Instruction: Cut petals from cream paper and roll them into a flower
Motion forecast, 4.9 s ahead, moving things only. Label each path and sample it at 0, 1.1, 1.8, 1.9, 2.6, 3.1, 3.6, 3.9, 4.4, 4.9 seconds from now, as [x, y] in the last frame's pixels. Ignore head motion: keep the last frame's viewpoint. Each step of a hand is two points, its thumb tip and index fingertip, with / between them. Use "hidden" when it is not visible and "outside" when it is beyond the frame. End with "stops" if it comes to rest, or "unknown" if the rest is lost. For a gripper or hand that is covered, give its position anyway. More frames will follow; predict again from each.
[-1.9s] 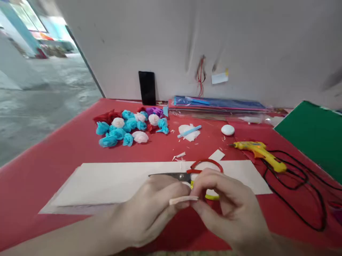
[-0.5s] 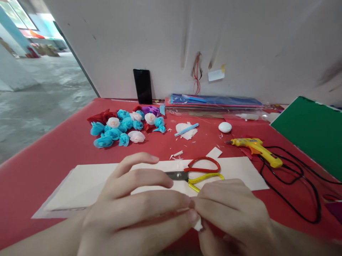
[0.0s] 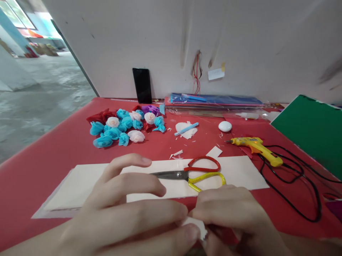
small folded cream paper petal piece: [197, 228] [193, 218] [193, 214] [190, 215] [190, 214] [192, 230] [189, 236] [186, 236] [190, 205] [183, 173]
left hand: [174, 225]/[194, 240] [176, 217]/[181, 233] [192, 209]/[193, 218] [188, 207]/[194, 214] [193, 218]/[195, 218] [192, 240]/[196, 223] [185, 251]/[191, 230] [188, 242]/[192, 232] [190, 208]/[184, 210] [182, 171]/[176, 173]
right hand: [210, 231]/[207, 248] [199, 217]/outside [208, 211]/[208, 228] [203, 211]/[201, 221] [194, 220]/[210, 230] [192, 231]/outside [191, 232]/[193, 255] [190, 225]/outside [192, 204]/[195, 209] [187, 171]/[187, 175]

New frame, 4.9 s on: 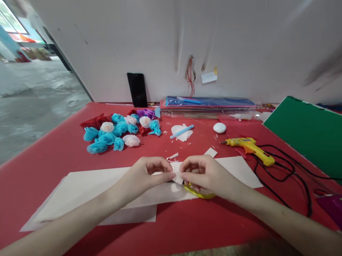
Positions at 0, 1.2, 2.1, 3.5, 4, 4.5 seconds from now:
small folded cream paper petal piece: [177, 176] [155, 147] [166, 154] [170, 159] [172, 162] [172, 162]
left hand: [176, 174]/[170, 177] [154, 145]/[150, 149] [170, 151]/[163, 152] [173, 161]/[172, 159] [167, 152]/[165, 156] unknown
right hand: [181, 174]/[181, 178] [180, 154]/[170, 148] [169, 181]/[180, 169] [180, 170]/[177, 171] [179, 170]/[174, 170] [178, 171]/[173, 171]

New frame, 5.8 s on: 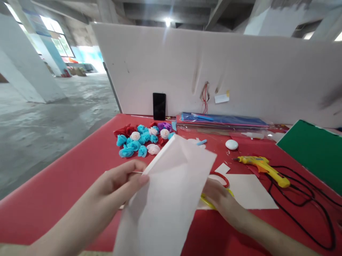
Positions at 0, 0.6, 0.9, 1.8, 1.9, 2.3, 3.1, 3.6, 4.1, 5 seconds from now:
thin cream paper sheet: hidden [181, 199] [186, 192] [181, 200] [180, 204] [184, 215] [189, 197] [203, 158] [203, 163] [196, 161]
right hand: [199, 185]/[184, 192] [197, 178]/[195, 179] [195, 183]/[189, 180] [203, 185]/[194, 191] [204, 189]/[193, 196] [201, 174]/[190, 170] [200, 179]/[196, 181] [219, 152]/[216, 150] [212, 159]/[206, 155] [218, 152]/[213, 155]

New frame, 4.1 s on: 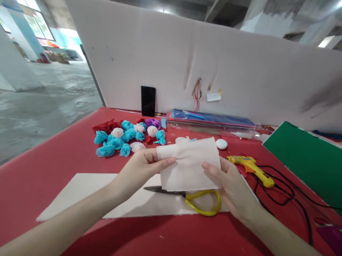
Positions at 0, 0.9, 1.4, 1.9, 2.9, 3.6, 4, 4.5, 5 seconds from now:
thin cream paper sheet: [189, 165] [182, 163] [184, 165] [172, 234] [189, 201] [192, 229] [204, 217] [196, 227] [199, 215]
left hand: [178, 160]/[176, 171] [170, 154]/[166, 165] [171, 158]/[166, 169] [180, 213]/[173, 205] [186, 174]/[181, 190] [190, 201]/[161, 208] [172, 209]/[167, 227] [187, 198]/[171, 217] [170, 186]/[163, 201]
right hand: [199, 162]/[194, 156] [206, 153]/[201, 156] [203, 157]/[196, 159] [181, 209]/[193, 219] [200, 166]/[194, 179] [183, 193]/[194, 208] [193, 176]/[199, 193] [185, 189]/[198, 208] [198, 168]/[211, 187]

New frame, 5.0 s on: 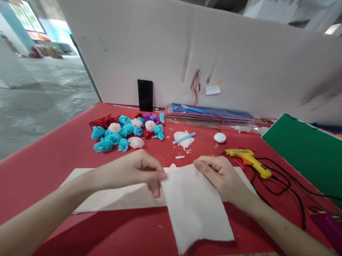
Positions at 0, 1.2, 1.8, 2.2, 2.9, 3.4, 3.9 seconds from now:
thin cream paper sheet: [196, 205] [186, 161] [189, 181] [192, 186] [192, 191] [191, 193] [197, 206]
left hand: [167, 178]/[160, 193] [173, 162]/[172, 172] [165, 163]/[173, 168] [163, 167]/[171, 171] [161, 173]/[172, 179] [162, 174]/[171, 180] [161, 155]/[167, 165]
right hand: [195, 161]/[208, 178] [197, 158]/[190, 156] [206, 163]/[208, 167] [206, 166]/[208, 169] [202, 166]/[210, 169] [209, 157]/[213, 174] [207, 160]/[213, 178]

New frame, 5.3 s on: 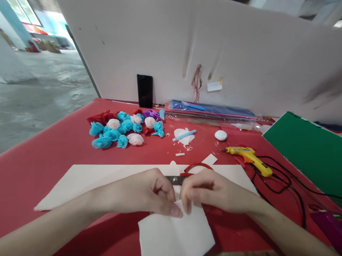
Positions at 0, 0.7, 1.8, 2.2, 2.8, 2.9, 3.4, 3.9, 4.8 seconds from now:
thin cream paper sheet: [176, 231] [174, 221] [203, 174] [189, 175] [187, 175] [188, 177] [192, 184] stops
left hand: [185, 215]/[165, 219] [182, 205]/[163, 205] [166, 154]/[162, 172] [185, 177]/[175, 191] [172, 169]/[185, 160] [167, 172]/[184, 168] [162, 177]/[175, 211] [164, 182]/[179, 212] [161, 178]/[173, 202]
right hand: [186, 194]/[187, 214] [183, 184]/[188, 193] [212, 147]/[212, 157] [200, 162]/[194, 168] [207, 169]/[196, 158] [210, 170]/[202, 165] [219, 180]/[220, 190] [219, 183]/[225, 193] [216, 172]/[214, 176]

